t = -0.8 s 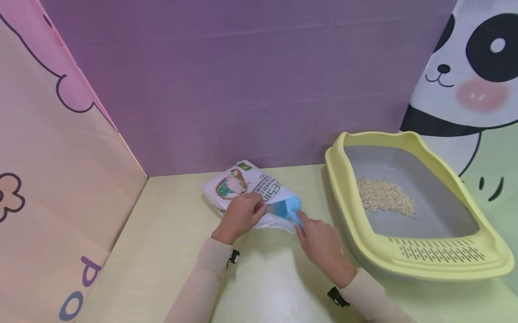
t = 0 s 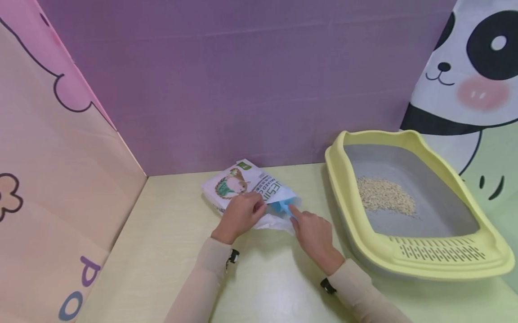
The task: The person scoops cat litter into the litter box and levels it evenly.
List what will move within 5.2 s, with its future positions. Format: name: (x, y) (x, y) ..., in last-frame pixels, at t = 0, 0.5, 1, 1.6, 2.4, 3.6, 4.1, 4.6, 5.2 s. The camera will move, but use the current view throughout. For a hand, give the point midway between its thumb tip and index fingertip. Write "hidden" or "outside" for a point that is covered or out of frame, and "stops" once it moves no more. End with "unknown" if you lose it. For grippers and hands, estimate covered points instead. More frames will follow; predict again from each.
right hand: (291, 213) (290, 214) (288, 214) (283, 215) (283, 213) (289, 218) (296, 223) (296, 220) (299, 216)

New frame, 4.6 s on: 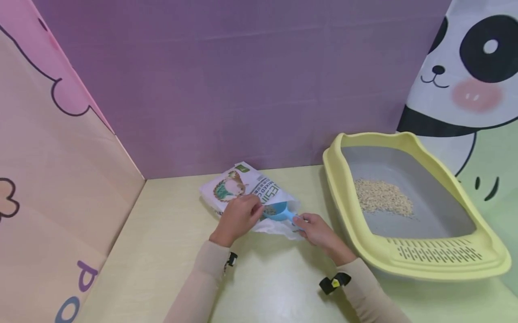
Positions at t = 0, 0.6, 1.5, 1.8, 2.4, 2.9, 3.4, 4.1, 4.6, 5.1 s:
blue plastic scoop: (281, 213) (282, 212) (283, 213) (283, 211) (284, 211) (287, 212) (289, 215) (290, 217) stops
right hand: (295, 223) (297, 218) (299, 218) (299, 218) (300, 218) (303, 222) (309, 228) (310, 234) (311, 235) (315, 237)

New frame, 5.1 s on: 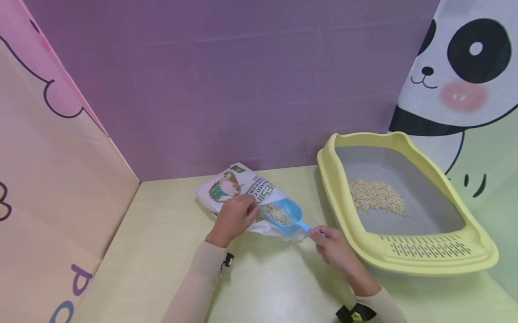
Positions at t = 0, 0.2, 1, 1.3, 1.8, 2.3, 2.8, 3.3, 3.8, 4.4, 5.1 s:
blue plastic scoop: (288, 217) (289, 217) (295, 221) (298, 219) (311, 203) (321, 189) (337, 175) (356, 170) (367, 169) (374, 167) (370, 172)
right hand: (311, 235) (312, 236) (324, 243) (330, 242) (341, 226) (350, 213) (364, 201) (380, 193) (393, 192) (397, 187) (392, 187)

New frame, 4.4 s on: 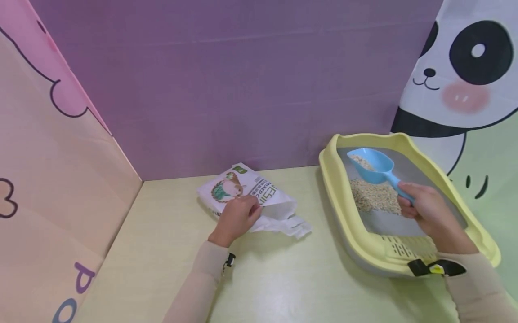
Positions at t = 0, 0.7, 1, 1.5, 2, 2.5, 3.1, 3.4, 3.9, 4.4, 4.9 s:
blue plastic scoop: (376, 168) (372, 172) (369, 177) (369, 176) (369, 180) (369, 182) (368, 183) (368, 182) (368, 183) (370, 181) (375, 179)
right hand: (398, 187) (394, 188) (389, 190) (389, 188) (388, 189) (387, 189) (385, 190) (385, 190) (385, 190) (389, 190) (393, 189)

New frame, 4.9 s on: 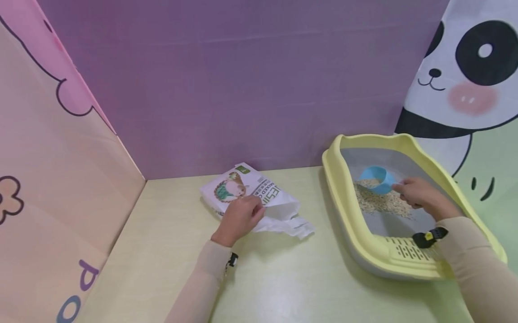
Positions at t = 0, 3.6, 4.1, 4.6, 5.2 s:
blue plastic scoop: (379, 180) hidden hidden (404, 176) (380, 158)

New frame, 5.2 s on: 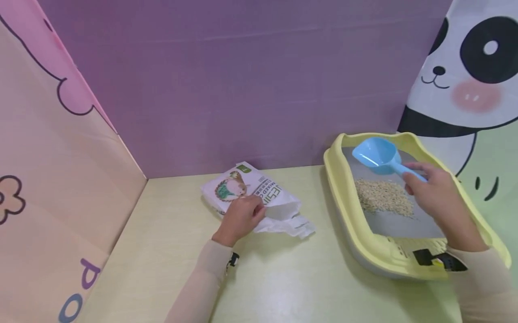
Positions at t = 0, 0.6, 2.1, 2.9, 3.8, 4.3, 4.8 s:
blue plastic scoop: (382, 158) (315, 209) (288, 218) (280, 214) (278, 215) (284, 215) (287, 215)
right hand: (402, 168) (341, 211) (303, 213) (287, 214) (290, 224) (301, 228) (304, 228)

